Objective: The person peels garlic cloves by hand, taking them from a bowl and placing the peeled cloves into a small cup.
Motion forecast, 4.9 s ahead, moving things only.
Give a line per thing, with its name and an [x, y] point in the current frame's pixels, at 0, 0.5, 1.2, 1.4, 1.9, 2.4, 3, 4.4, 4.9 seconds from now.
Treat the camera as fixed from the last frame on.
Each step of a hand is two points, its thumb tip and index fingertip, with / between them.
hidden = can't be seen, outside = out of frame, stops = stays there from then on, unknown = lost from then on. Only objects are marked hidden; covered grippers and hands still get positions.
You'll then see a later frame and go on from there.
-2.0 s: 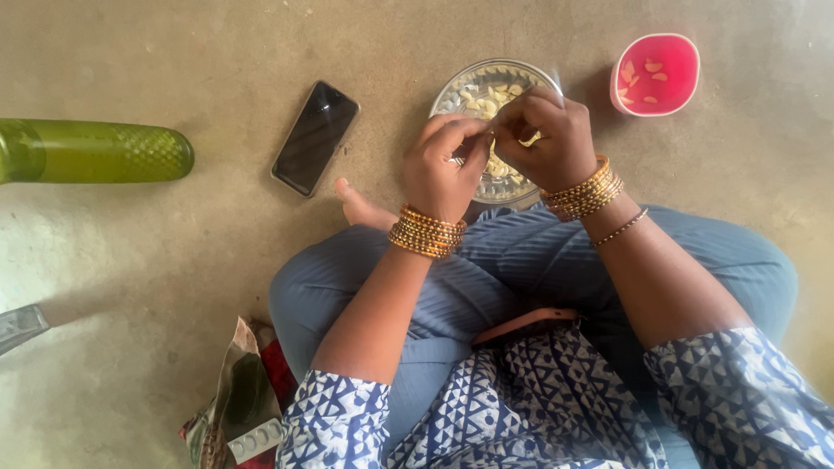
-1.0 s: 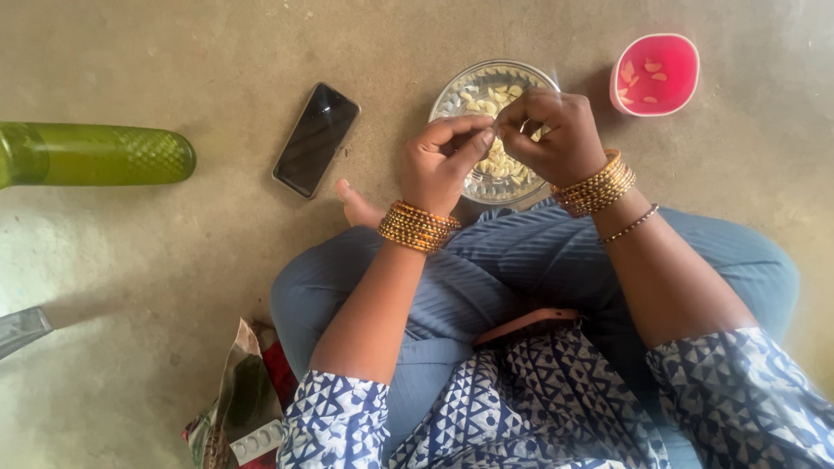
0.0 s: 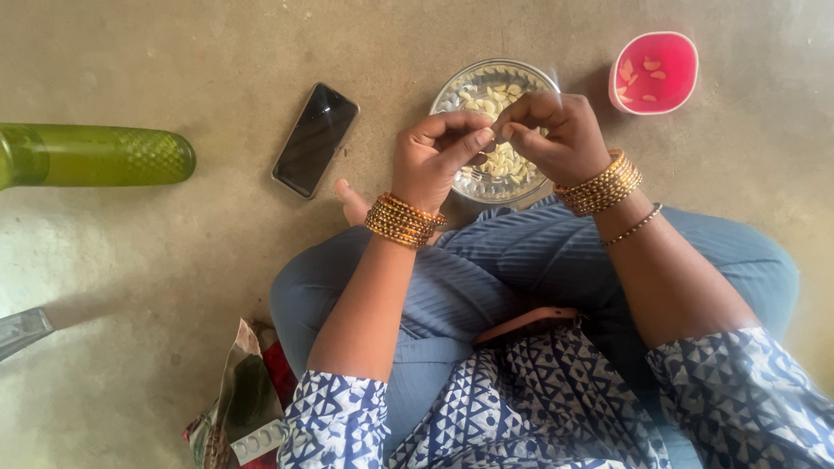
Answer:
small pale garlic clove: [494, 130] [497, 133] [501, 135] [501, 135] [496, 135] [496, 137] [490, 133] [508, 112] [572, 106]
right hand: [508, 127]/[507, 126] [506, 140]/[508, 133] [512, 134]/[515, 132] [515, 137]/[515, 135] [503, 137]/[510, 134] [508, 135]/[511, 133] [506, 131]/[511, 130] [531, 98]/[521, 102] [642, 70]/[644, 77]

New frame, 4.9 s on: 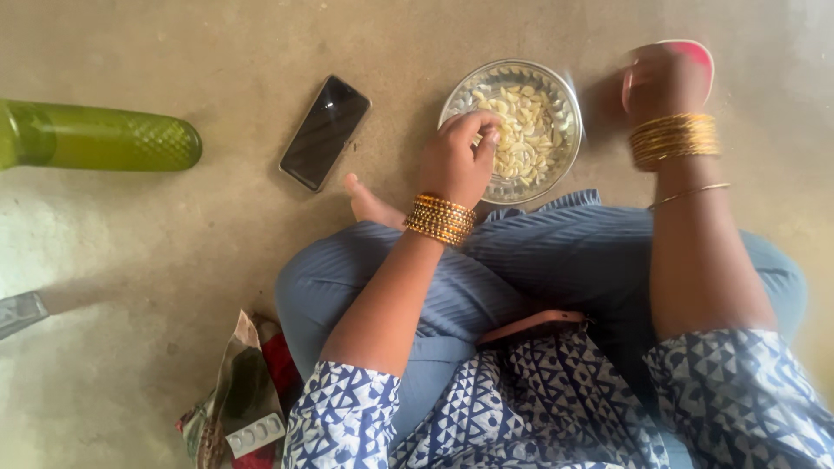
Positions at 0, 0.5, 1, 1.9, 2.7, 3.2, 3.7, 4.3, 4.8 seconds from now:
small pale garlic clove: [581, 110] [654, 104] stops
right hand: [645, 80]/[646, 86] [520, 145]/[526, 132] [512, 126]/[511, 125] [518, 122]/[514, 116] [526, 123]/[521, 119] [518, 120]/[524, 118] [516, 119]/[521, 118] [517, 114]/[519, 116] [528, 104]/[529, 109]

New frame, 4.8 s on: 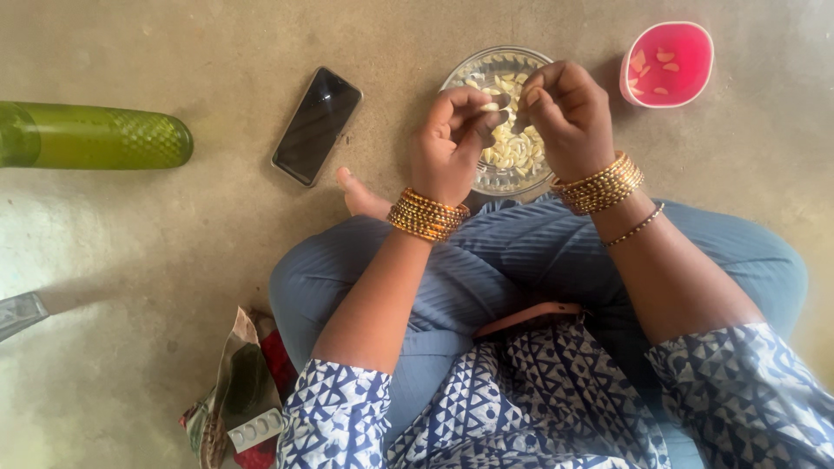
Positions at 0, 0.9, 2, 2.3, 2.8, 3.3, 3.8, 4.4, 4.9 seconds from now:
long white garlic clove: hidden hidden hidden hidden hidden hidden [528, 121] [500, 103] [498, 98]
left hand: [496, 114]/[490, 99] [496, 110]/[494, 84] [478, 95]/[485, 128] [479, 107]/[462, 126] [498, 118]/[485, 126] [513, 181]/[499, 149] [489, 142]/[476, 128] [505, 111]/[498, 96] [499, 109]/[495, 92]
right hand: [529, 90]/[530, 95] [512, 101]/[522, 98] [579, 67]/[574, 70] [687, 47]/[695, 44] [549, 104]/[545, 108] [541, 123]/[536, 125] [520, 129]/[526, 125] [513, 111]/[527, 97] [512, 110]/[529, 94]

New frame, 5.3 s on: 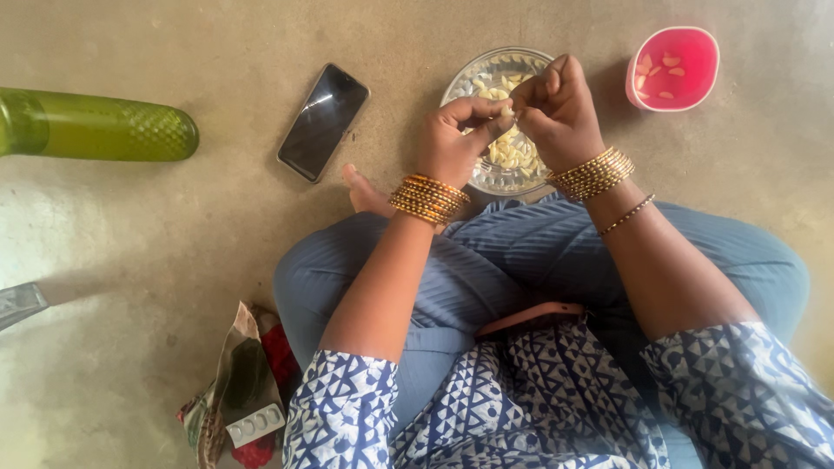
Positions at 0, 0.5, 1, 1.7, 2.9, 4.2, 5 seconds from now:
right hand: [522, 112]/[550, 90] [528, 115]/[548, 86] [564, 77]/[552, 79] [514, 108]/[520, 96] [524, 114]/[528, 114] [516, 113]/[523, 110] [526, 120]/[527, 112]

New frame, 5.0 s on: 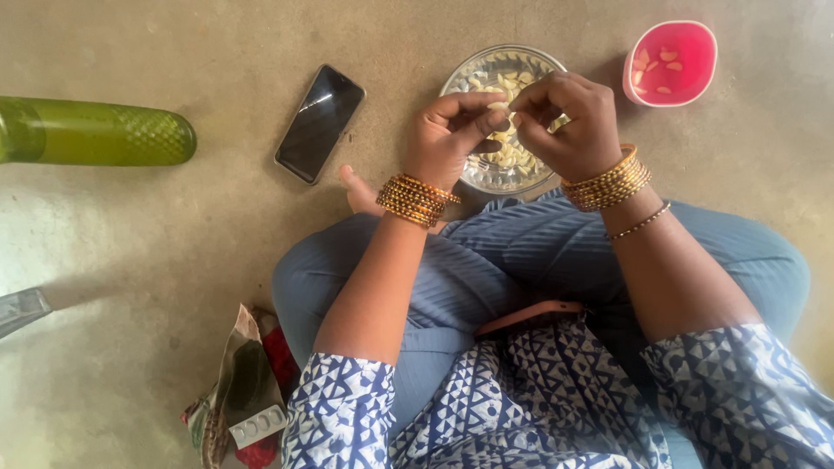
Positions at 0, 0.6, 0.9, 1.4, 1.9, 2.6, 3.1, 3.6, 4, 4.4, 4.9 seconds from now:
long white garlic clove: [499, 106] [506, 114] [507, 116] [509, 111] [511, 116] [509, 112] [513, 116] [510, 110] stops
left hand: [502, 114]/[502, 100] [506, 120]/[511, 106] [505, 121]/[509, 109] [511, 119]/[509, 107] [513, 128]/[515, 114] [513, 121]/[509, 108] [513, 122]/[516, 108] [501, 115]/[506, 102] [500, 112]/[493, 95] [504, 115]/[492, 90] [504, 115]/[501, 103]
right hand: [522, 116]/[523, 107] [522, 118]/[534, 115] [535, 98]/[546, 98] [525, 114]/[529, 103] [528, 113]/[536, 109] [524, 110]/[526, 103] [528, 108]/[539, 107] [530, 99]/[550, 100] [519, 100]/[524, 93] [522, 104]/[522, 96] [513, 109]/[525, 106]

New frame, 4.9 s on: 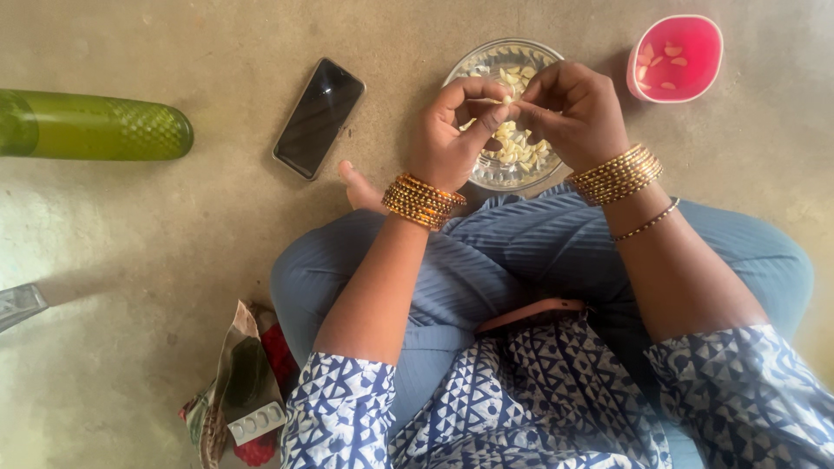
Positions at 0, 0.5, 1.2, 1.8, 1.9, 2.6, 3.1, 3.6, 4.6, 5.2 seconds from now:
right hand: [513, 105]/[525, 101] [518, 100]/[522, 95] [517, 103]/[529, 106] [521, 100]/[524, 102] [523, 101]/[525, 103] [514, 112]/[525, 113] [524, 104]/[529, 105] [519, 103]/[528, 101] [539, 85]/[552, 85] [514, 102]/[521, 101]

